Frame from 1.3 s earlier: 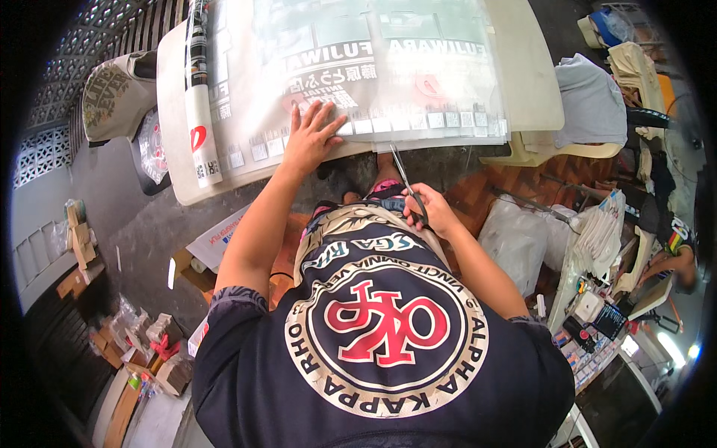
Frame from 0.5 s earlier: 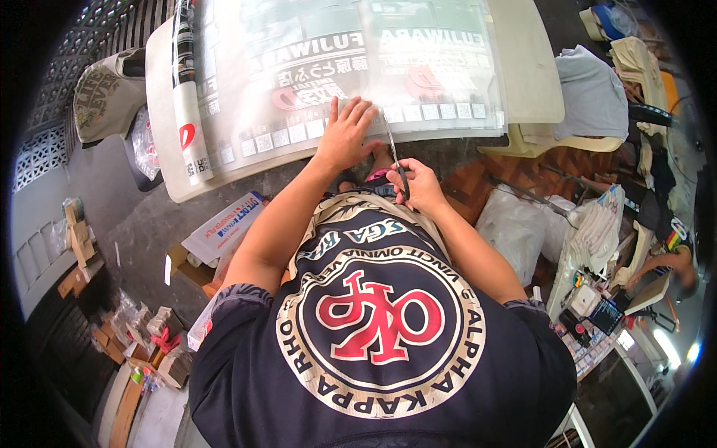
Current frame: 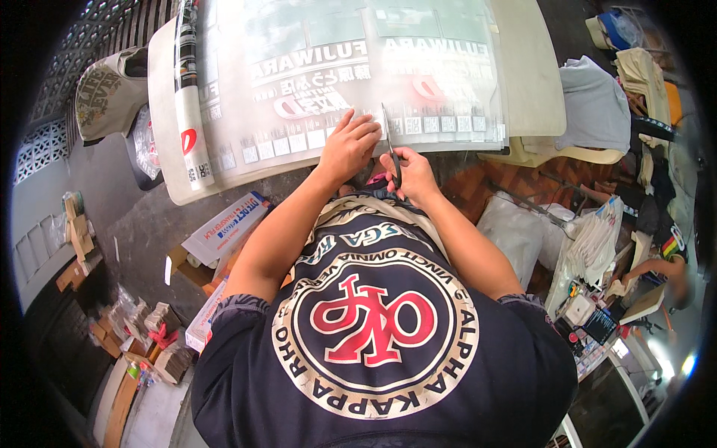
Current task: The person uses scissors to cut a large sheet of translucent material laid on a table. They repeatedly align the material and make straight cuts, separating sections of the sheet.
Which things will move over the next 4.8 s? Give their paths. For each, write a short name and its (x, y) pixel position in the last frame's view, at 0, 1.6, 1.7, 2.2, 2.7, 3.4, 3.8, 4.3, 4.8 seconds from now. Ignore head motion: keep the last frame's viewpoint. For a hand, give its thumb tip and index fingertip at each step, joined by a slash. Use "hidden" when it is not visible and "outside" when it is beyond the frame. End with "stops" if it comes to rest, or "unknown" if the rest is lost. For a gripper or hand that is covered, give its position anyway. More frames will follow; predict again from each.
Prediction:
black-handled scissors: (392, 152) outside outside (364, 14) (501, 1) (400, 203) (382, 192) (383, 104) outside
translucent printed film sheet: (336, 67) (294, 48) (294, 45) (289, 51) (327, 42) (346, 67) (343, 76) (328, 62) (294, 50)
left hand: (372, 142)/(379, 134) (360, 158)/(370, 143) (359, 159)/(370, 144) (345, 160)/(346, 130) (188, 152)/(168, 146) (338, 142)/(343, 128) (361, 162)/(366, 130) (360, 159)/(369, 153) (353, 175)/(361, 163)
right hand: (380, 154)/(383, 156) outside/(357, 3) outside (344, 16)/(362, 11) outside (395, 212)/(396, 206) (368, 197)/(373, 193) (369, 104)/(373, 113) outside

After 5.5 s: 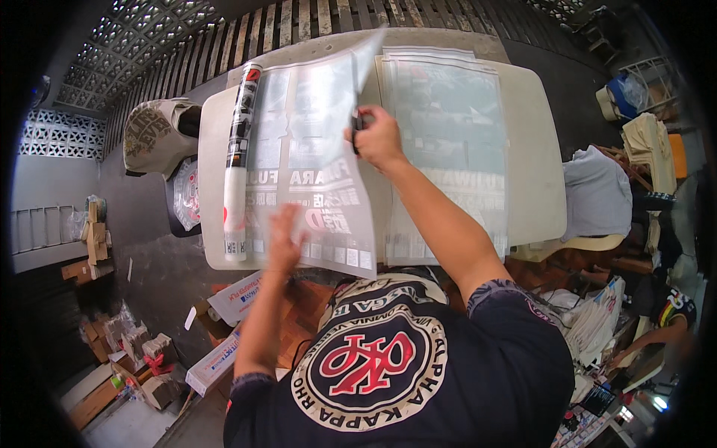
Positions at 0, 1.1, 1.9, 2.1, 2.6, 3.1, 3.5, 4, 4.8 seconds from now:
black-handled scissors: (357, 121) (431, 290) (393, 275) (392, 252) (403, 217) (403, 163) (403, 143) (403, 138) (408, 88)
translucent printed film sheet: (311, 166) (365, 177) (361, 184) (360, 181) (356, 178) (336, 166) (331, 164) stops
left hand: (304, 235)/(295, 211) (370, 255)/(378, 232) (376, 252)/(384, 243) (374, 253)/(381, 245) (370, 257)/(378, 249) (370, 262)/(378, 254) (371, 265)/(377, 255) (369, 265)/(376, 255) (366, 271)/(371, 259)
right hand: (346, 131)/(359, 114) (426, 297)/(425, 292) (382, 279)/(386, 278) (384, 253)/(381, 255) (395, 219)/(393, 221) (393, 158)/(392, 170) (393, 140)/(394, 153) (391, 135)/(396, 143) (387, 98)/(403, 104)

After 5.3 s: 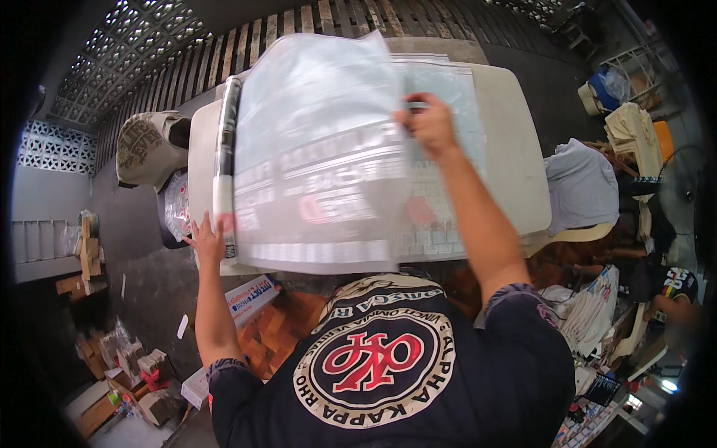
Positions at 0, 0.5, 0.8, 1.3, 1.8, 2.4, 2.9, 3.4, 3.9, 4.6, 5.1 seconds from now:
black-handled scissors: (414, 106) (479, 212) (402, 301) (401, 283) (400, 283) (400, 253) (395, 193) (397, 149) (398, 139) (399, 146) (388, 86)
translucent printed film sheet: (323, 162) (351, 180) (354, 194) (358, 198) (357, 203) (357, 198) (330, 179) (329, 164) (329, 157) (330, 153) (328, 144)
left hand: (223, 223)/(208, 212) (346, 263)/(352, 237) (347, 255)/(355, 248) (381, 255)/(390, 247) (380, 258)/(389, 250) (379, 260)/(388, 254) (377, 263)/(386, 257) (376, 268)/(386, 260) (375, 269)/(383, 260) (372, 267)/(379, 257) (370, 273)/(376, 264)
right hand: (394, 118)/(404, 104) (469, 214)/(475, 208) (396, 307)/(397, 302) (392, 285)/(392, 283) (390, 285)/(392, 284) (389, 254)/(393, 253) (386, 190)/(385, 199) (388, 143)/(386, 157) (387, 135)/(391, 146) (389, 145)/(391, 153) (375, 79)/(380, 91)

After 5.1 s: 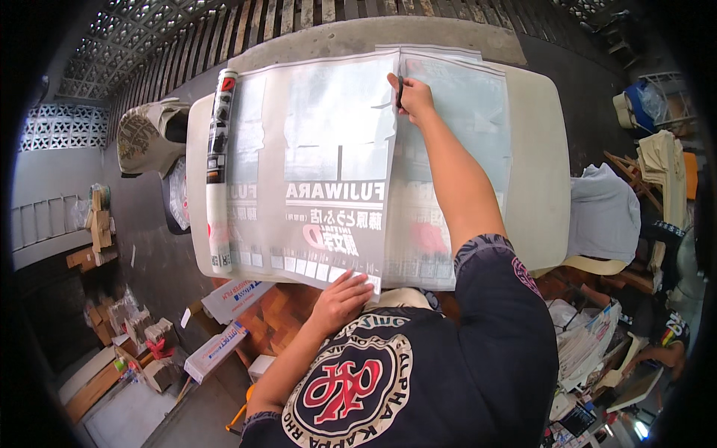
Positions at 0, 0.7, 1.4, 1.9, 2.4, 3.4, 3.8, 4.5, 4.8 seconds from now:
black-handled scissors: (400, 85) (354, 135) (387, 208) (383, 209) (441, 203) (384, 359) (398, 394) (389, 355) (387, 341)
translucent printed film sheet: (316, 177) (313, 200) (316, 188) (307, 196) (309, 203) (220, 336) stops
roll of printed film with red logo: (216, 172) (216, 172) (216, 172) (221, 175) (211, 211) (227, 267) stops
pair of printed film rolls: hidden hidden hidden hidden hidden (221, 319) (212, 317) (195, 354) (183, 372)
left hand: (364, 300)/(370, 293) (258, 231)/(245, 211) (323, 246)/(324, 225) (227, 233)/(216, 217) (243, 254)/(230, 247) (227, 309)/(221, 299) (228, 303)/(223, 292) (178, 341)/(176, 341) (158, 360)/(158, 364)
right hand: (384, 77)/(390, 90) (343, 166)/(362, 144) (365, 221)/(390, 211) (372, 211)/(385, 201) (427, 202)/(446, 188) (372, 364)/(388, 358) (389, 392)/(404, 389) (377, 361)/(391, 357) (373, 347)/(386, 343)

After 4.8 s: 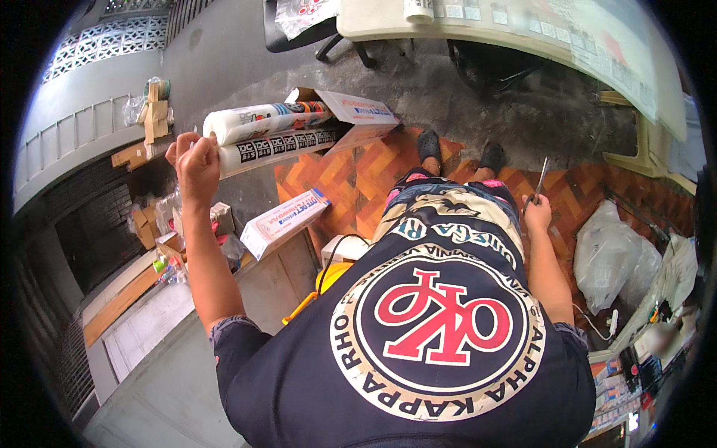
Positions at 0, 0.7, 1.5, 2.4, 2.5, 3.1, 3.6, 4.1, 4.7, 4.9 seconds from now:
black-handled scissors: (538, 190) (558, 199) (572, 176) (595, 26) (593, 24) hidden (664, 99) (610, 113) (584, 90) (585, 95)
translucent printed film sheet: (583, 31) (583, 31) (583, 31) outside outside hidden outside stops
roll of printed film with red logo: (418, 7) (418, 7) (418, 7) outside outside outside outside stops
pair of printed film rolls: (272, 134) (327, 120) (323, 116) (323, 116) (323, 116) hidden hidden hidden hidden hidden
left hand: (216, 143)/(213, 149) (316, 113)/(317, 111) (320, 118)/(317, 124) (414, 6)/outside (415, 8)/outside outside outside (536, 48)/(542, 21) (558, 61)/(563, 30) (562, 61)/(572, 46)
right hand: (523, 195)/(533, 196) (543, 206)/(554, 207) (560, 181)/(571, 185) (589, 31)/(597, 34) (588, 31)/(596, 34) unknown

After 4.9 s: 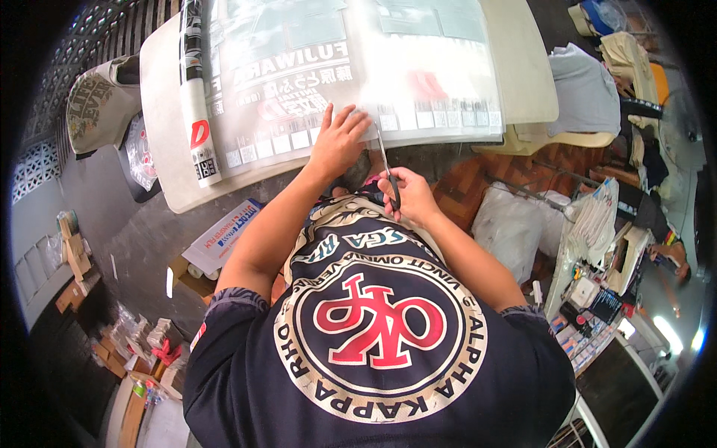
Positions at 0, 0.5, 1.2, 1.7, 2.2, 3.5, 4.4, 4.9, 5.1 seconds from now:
black-handled scissors: (390, 177) (376, 75) outside (435, 3) (466, 138) (374, 109) (368, 29) (370, 25) (367, 18)
translucent printed film sheet: (342, 67) (286, 51) (278, 48) (297, 28) (333, 70) (324, 66) (291, 56) stops
roll of printed film with red logo: (193, 85) (193, 85) (193, 85) (188, 86) (181, 99) stops
left hand: (362, 145)/(369, 122) (352, 149)/(363, 131) (351, 145)/(357, 124) (202, 133)/(177, 122) (334, 151)/(338, 124) (346, 149)/(357, 138) (351, 155)/(357, 144) stops
right hand: (379, 182)/(379, 178) (368, 62)/(359, 66) outside (412, 7)/outside (472, 123)/(459, 120) (373, 109)/(360, 118) (356, 24)/(356, 41) (357, 20)/(358, 36) (353, 14)/(356, 30)

